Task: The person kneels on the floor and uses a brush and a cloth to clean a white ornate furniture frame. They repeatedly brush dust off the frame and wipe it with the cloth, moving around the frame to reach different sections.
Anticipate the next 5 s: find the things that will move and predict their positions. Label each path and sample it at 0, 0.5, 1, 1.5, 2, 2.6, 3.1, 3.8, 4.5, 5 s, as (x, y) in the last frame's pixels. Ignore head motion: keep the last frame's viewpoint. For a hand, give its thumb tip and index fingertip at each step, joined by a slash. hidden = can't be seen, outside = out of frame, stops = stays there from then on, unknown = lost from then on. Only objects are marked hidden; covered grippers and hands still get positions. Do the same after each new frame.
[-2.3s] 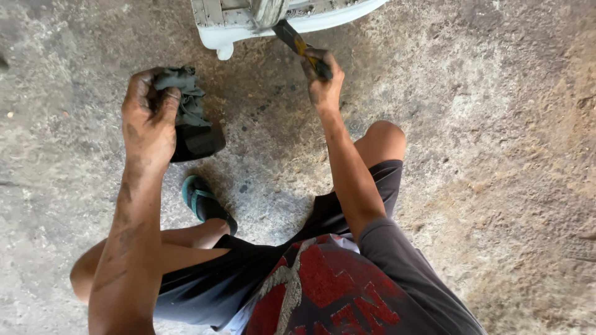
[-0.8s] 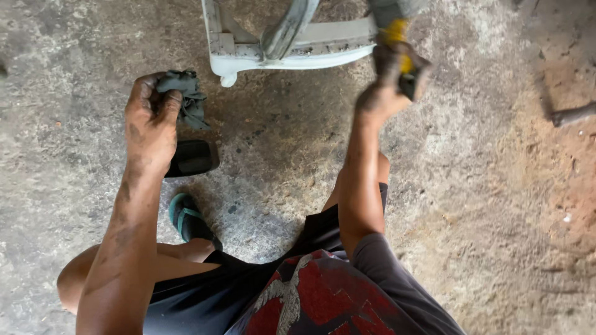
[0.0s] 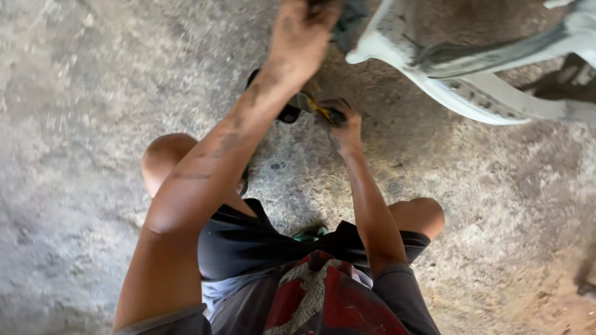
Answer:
yellow-handled paintbrush: (315, 107) hidden hidden hidden hidden hidden (295, 97) (295, 97) (337, 104) (555, 167)
dark gray-green cloth: (348, 20) (365, 14) (365, 22) (365, 24) (364, 27) (366, 18) (368, 9) (369, 11) (358, 9) (350, 7)
left hand: (332, 4)/(335, 1) (348, 8)/(352, 10) (347, 14)/(353, 23) (347, 18)/(352, 27) (343, 27)/(348, 31) (344, 23)/(346, 27) (346, 12)/(356, 19) (348, 17)/(353, 5) unknown
right hand: (321, 115)/(324, 105) (302, 109)/(306, 104) (303, 108)/(308, 103) (303, 108)/(308, 102) (314, 105)/(318, 98) (305, 112)/(310, 105) (305, 114)/(308, 108) (303, 112)/(307, 107) (322, 100)/(326, 96) (548, 195)/(546, 181)

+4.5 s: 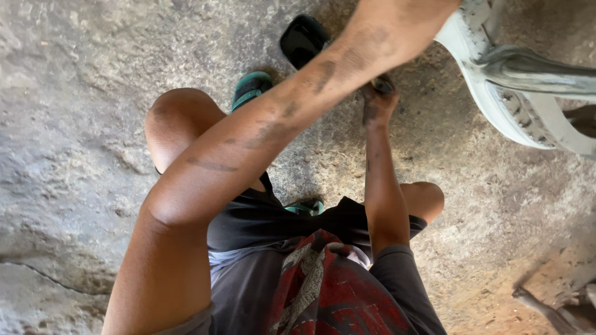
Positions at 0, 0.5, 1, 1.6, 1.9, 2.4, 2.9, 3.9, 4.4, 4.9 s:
yellow-handled paintbrush: (378, 84) outside outside outside outside outside outside (393, 102) (344, 79) (310, 64)
dark gray-green cloth: outside outside (465, 18) (481, 5) (477, 2) (479, 3) (472, 0) (434, 1) (465, 14) (456, 16)
black plastic container: (305, 42) (305, 42) (305, 42) (305, 42) (305, 42) (305, 42) (305, 42) (305, 42) (305, 42) (314, 63)
right hand: (363, 75)/(367, 71) (567, 232)/(569, 218) outside/(595, 194) outside outside outside outside (383, 124)/(388, 115) (325, 89)/(327, 73) (324, 78)/(329, 84)

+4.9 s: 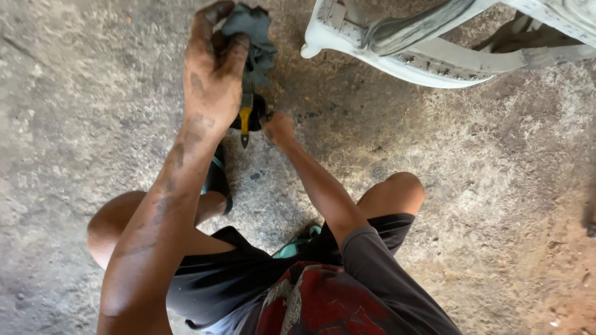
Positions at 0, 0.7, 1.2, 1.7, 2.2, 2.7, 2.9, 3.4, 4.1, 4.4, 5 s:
yellow-handled paintbrush: (245, 114) (365, 145) (441, 198) (445, 189) stops
dark gray-green cloth: (250, 39) (305, 48) (359, 98) (400, 129) (424, 100) (502, 103) (521, 112) (523, 122) (584, 56) (507, 43) (588, 4)
black plastic container: (248, 112) (353, 145) (432, 190) (434, 184) stops
left hand: (239, 35)/(233, 7) (299, 45)/(297, 27) (360, 92)/(369, 83) (399, 121)/(403, 118) (397, 87)/(406, 76) (442, 102)/(458, 93) (488, 68)/(496, 62) (508, 16)/outside outside outside outside
right hand: (261, 119)/(270, 121) (379, 150)/(381, 149) (446, 207)/(445, 205) (475, 190)/(477, 184) (434, 113)/(435, 112) (561, 119)/(535, 105) (583, 125)/(551, 117) (548, 131)/(529, 118) (555, 66)/outside (486, 49)/(518, 43) (592, 24)/outside

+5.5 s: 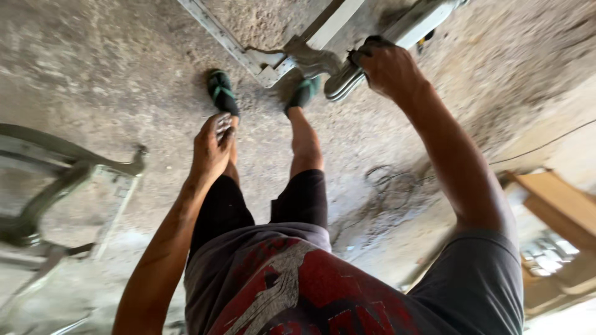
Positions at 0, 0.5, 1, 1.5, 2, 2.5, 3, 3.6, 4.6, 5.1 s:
dark gray-green cloth: (369, 48) (388, 35) (409, 25) (345, 70) (358, 108) (338, 131) (348, 115) (358, 99) (328, 105) (340, 85)
left hand: (231, 128)/(226, 115) (251, 119)/(244, 105) (259, 116)/(251, 100) (237, 130)/(228, 115) (258, 133)/(255, 116) (327, 132)/(328, 116) (300, 106)/(300, 85) (225, 101)/(236, 75) (235, 108)/(248, 85) (216, 105)/(230, 80)
right hand: (370, 59)/(356, 55) (420, 43)/(394, 38) (414, 29)/(398, 26) (354, 76)/(334, 75) (368, 100)/(361, 92) (344, 136)/(343, 124) (385, 36)/(382, 30) (361, 108)/(359, 93) (327, 112)/(337, 103) (330, 104)/(341, 83)

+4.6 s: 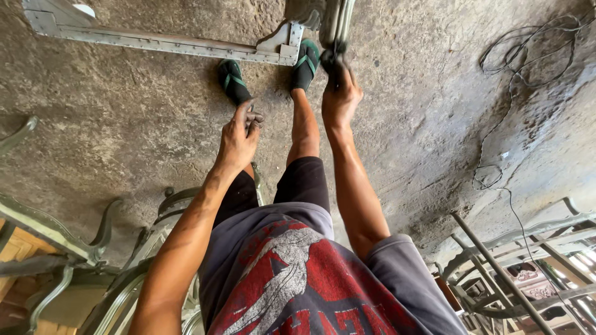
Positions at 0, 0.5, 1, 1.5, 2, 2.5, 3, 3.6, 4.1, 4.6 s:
dark gray-green cloth: (332, 61) (332, 31) (327, 31) (334, 22) (340, 31) (352, 42) (330, 38) (333, 34) (323, 70) (320, 60)
left hand: (257, 125)/(252, 100) (243, 132)/(238, 107) (235, 130)/(229, 107) (232, 130)/(229, 107) (239, 128)/(240, 108) (240, 136)/(244, 118) (240, 134)/(244, 117) (237, 134)/(242, 114) (229, 141)/(236, 121) (235, 139)/(247, 119)
right hand: (337, 69)/(340, 52) (337, 57)/(332, 29) (333, 45)/(330, 21) (331, 34)/(335, 13) (333, 38)/(338, 22) (346, 36)/(349, 35) (341, 37)/(337, 17) (350, 43)/(338, 16) (324, 74)/(327, 63) (321, 57)/(323, 45)

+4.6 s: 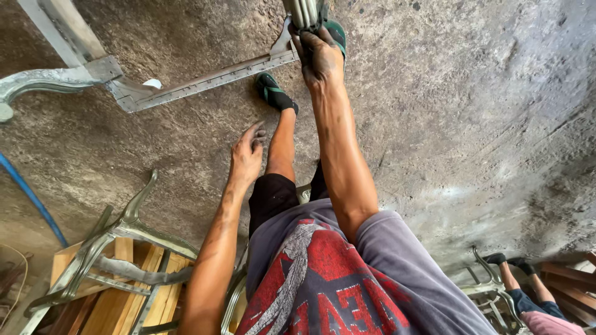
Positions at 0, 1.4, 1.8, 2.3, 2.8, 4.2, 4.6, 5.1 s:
dark gray-green cloth: (310, 33) (304, 28) outside (330, 37) (325, 26) outside outside outside
left hand: (256, 144)/(260, 121) (258, 142)/(260, 122) (274, 133)/(274, 115) (304, 124)/(300, 105) (313, 133)/(307, 117) (297, 45)/(284, 34) (301, 55)/(288, 44) (311, 59)/(297, 52)
right hand: (308, 31)/(309, 16) (315, 35)/(317, 20) outside (336, 39)/(331, 26) (329, 34)/(328, 19) outside outside outside

